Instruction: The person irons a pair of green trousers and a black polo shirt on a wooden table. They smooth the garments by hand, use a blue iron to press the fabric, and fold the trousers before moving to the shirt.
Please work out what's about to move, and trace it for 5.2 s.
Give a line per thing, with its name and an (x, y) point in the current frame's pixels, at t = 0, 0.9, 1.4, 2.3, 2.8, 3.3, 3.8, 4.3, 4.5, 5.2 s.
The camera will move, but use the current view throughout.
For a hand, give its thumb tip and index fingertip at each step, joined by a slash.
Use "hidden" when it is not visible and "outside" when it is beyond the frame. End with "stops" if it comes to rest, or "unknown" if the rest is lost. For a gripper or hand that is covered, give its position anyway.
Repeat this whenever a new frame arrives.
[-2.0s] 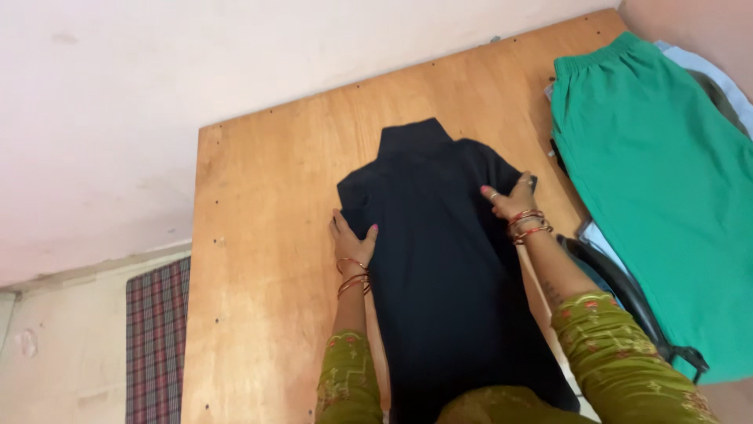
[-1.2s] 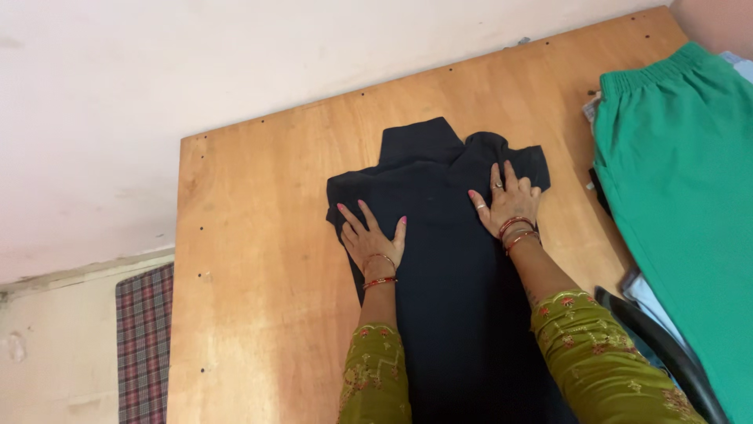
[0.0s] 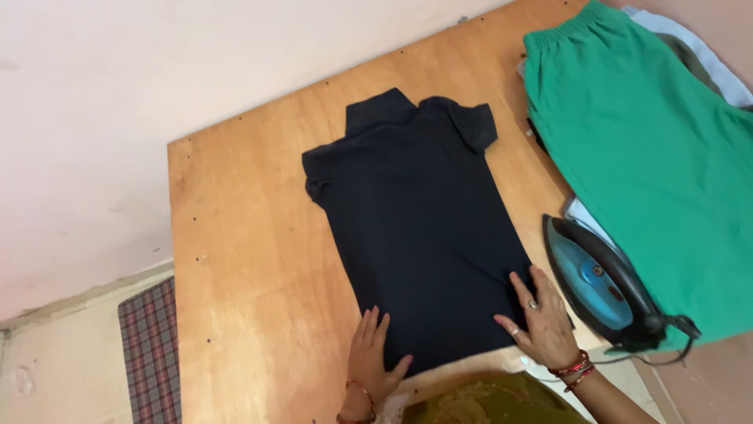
black polo shirt: (421, 236) (443, 255) (446, 255) (444, 241) (442, 259) (435, 258) (433, 250) (441, 242) stops
blue and black iron: (598, 283) (601, 280) (502, 297) (453, 276) (484, 228) (429, 221) (441, 200) (494, 202) (483, 179) (464, 143)
left hand: (410, 356)/(384, 313) (462, 364)/(442, 328) (425, 371)/(388, 354) (402, 366)/(387, 353) (410, 352)/(388, 333) (440, 312)/(395, 292) (440, 309)/(395, 290) (433, 311)/(405, 296) (423, 312)/(416, 305) (429, 318)/(424, 312)
right hand: (497, 315)/(515, 271) (608, 284)/(629, 261) (508, 308)/(522, 289) (450, 284)/(466, 265) (472, 228)/(492, 214) (421, 220)/(439, 204) (426, 194)/(445, 179) (486, 193)/(512, 185) (475, 163)/(501, 151) (453, 126)/(479, 115)

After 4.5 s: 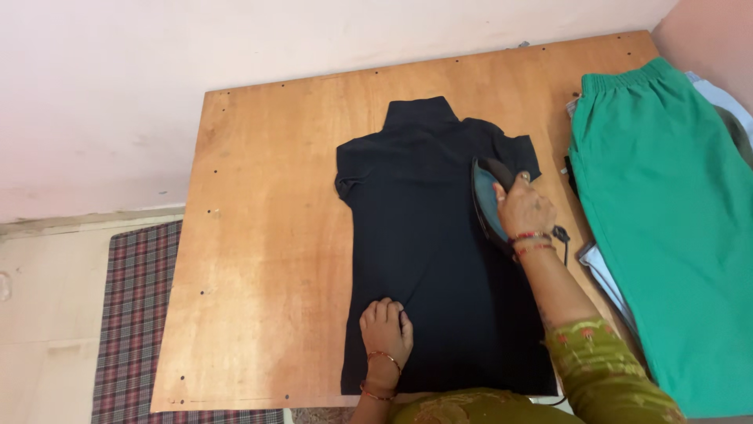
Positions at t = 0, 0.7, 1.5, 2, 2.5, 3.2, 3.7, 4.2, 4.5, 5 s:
black polo shirt: (438, 250) (441, 251) (433, 285) (432, 299) (436, 300) (429, 314) (436, 302) (443, 302) (442, 305) (444, 308)
blue and black iron: (497, 205) (488, 163) (519, 374) (485, 294) (471, 260) (370, 250) (429, 216) (518, 260) (520, 243) (520, 257)
left hand: (404, 314)/(399, 305) (408, 322)/(405, 315) (431, 386)/(416, 385) (358, 273)/(330, 256) (408, 309)/(369, 280) (382, 327)/(376, 317) (379, 326)/(373, 317) (378, 327)/(372, 319) (375, 325)/(370, 319) (382, 317)/(376, 310)
right hand: (495, 186)/(523, 181) (484, 145)/(512, 141) (513, 345)/(527, 336) (483, 272)/(500, 264) (465, 240)/(488, 234) (368, 246)/(385, 226) (426, 202)/(450, 196) (516, 241)/(543, 234) (514, 223)/(543, 227) (510, 234)/(537, 234)

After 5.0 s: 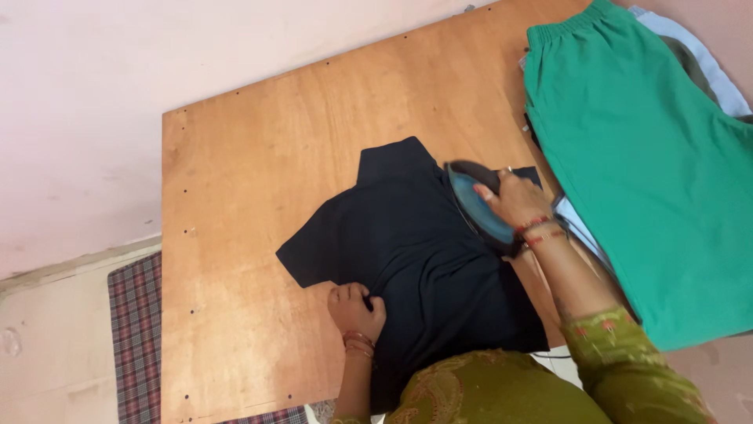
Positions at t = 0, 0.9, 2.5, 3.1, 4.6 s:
black polo shirt: (429, 273) (400, 293) (386, 72) (391, 199) (407, 220)
blue and black iron: (482, 206) (574, 294) (553, 258) (553, 258) (544, 250)
left hand: (373, 295)/(365, 290) (347, 256)/(312, 236) (110, 71)/(91, 75) (302, 302)/(283, 298) (275, 274)/(252, 271)
right hand: (475, 188)/(502, 182) (574, 278)/(602, 283) unknown

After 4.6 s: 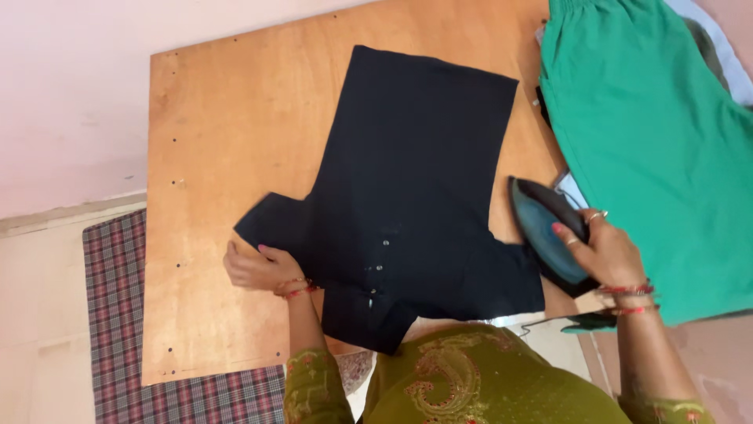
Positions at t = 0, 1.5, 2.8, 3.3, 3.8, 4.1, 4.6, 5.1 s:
black polo shirt: (412, 194) (401, 171) (403, 194) (407, 192) (419, 187) (412, 209) (421, 202) (419, 200)
blue and black iron: (553, 233) (396, 72) (475, 178) (466, 225) (408, 229) (451, 170) (493, 124) (400, 143)
left hand: (272, 237)/(248, 232) (408, 248)/(372, 222) (466, 300)/(448, 256) (445, 302)/(434, 291) (393, 294)/(381, 308) (392, 293)/(380, 312) (398, 290)/(380, 301) (409, 253)/(374, 223)
right hand: (555, 226)/(578, 213) (387, 63)/(418, 59) (457, 164)/(483, 154) (462, 225)/(484, 209) (401, 224)/(424, 203) (441, 159)/(472, 152) (483, 107)/(513, 102) (398, 144)/(420, 127)

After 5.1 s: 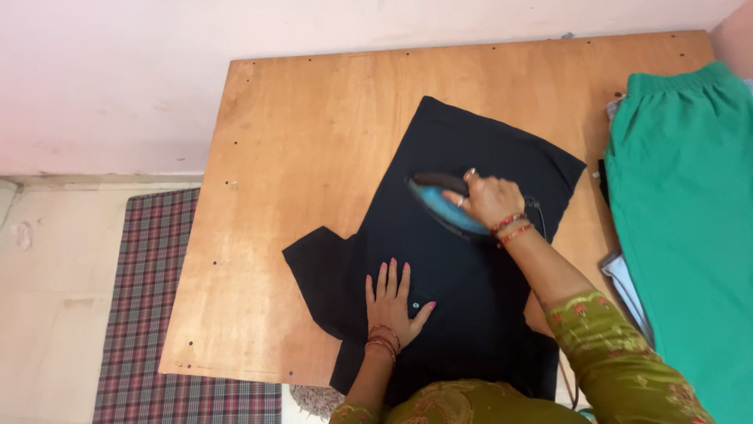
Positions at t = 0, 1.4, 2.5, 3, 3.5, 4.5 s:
black polo shirt: (453, 253) (446, 246) (422, 231) (419, 236) (416, 332) (446, 213)
blue and black iron: (453, 204) (515, 254) (630, 387) (627, 423) stops
left hand: (432, 303)/(404, 264) (428, 299)/(400, 262) (371, 275)/(345, 244) (381, 348)/(384, 334) outside/(303, 388) (297, 281)/(302, 273)
right hand: (445, 195)/(470, 182) (508, 222)/(539, 213) (606, 331)/(657, 325) (492, 308)/(510, 260) (565, 326)/(545, 319) (549, 289)/(539, 273)

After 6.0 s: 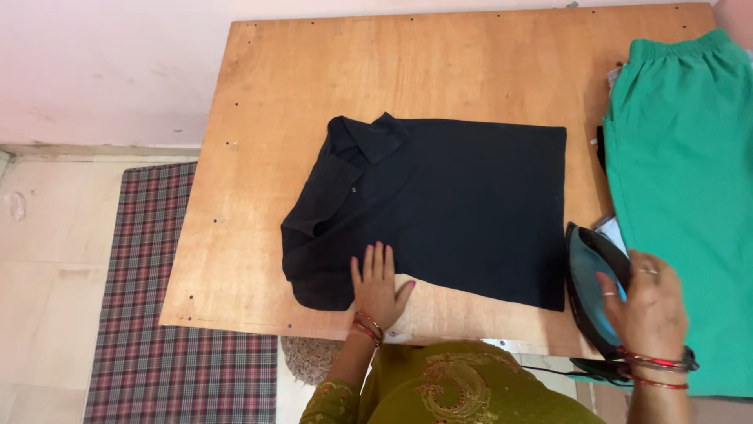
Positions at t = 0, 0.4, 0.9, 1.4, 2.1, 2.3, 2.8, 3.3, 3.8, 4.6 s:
black polo shirt: (435, 212) (430, 215) (433, 220) (424, 219) (419, 217) (419, 212) (421, 211) (425, 218) (419, 217) (425, 221)
blue and black iron: (600, 289) (612, 297) (527, 269) (516, 224) (478, 221) (487, 186) (496, 248) (541, 248) (523, 254) (520, 228)
left hand: (411, 281)/(388, 248) (444, 290)/(450, 285) (390, 233)/(372, 205) (360, 211)/(348, 201) (429, 279)/(413, 244) (429, 283)/(416, 249) (413, 284)/(409, 278) (452, 277)/(446, 266) (455, 278)/(450, 246) (460, 300)/(460, 304)
right hand: (596, 279)/(625, 257) (614, 287)/(637, 291) (529, 253)/(552, 249) (519, 218)/(548, 214) (470, 220)/(501, 213) (477, 178)/(508, 174) (488, 240)/(517, 236) (542, 227)/(573, 231) (519, 238)/(543, 241) (504, 222)/(531, 222)

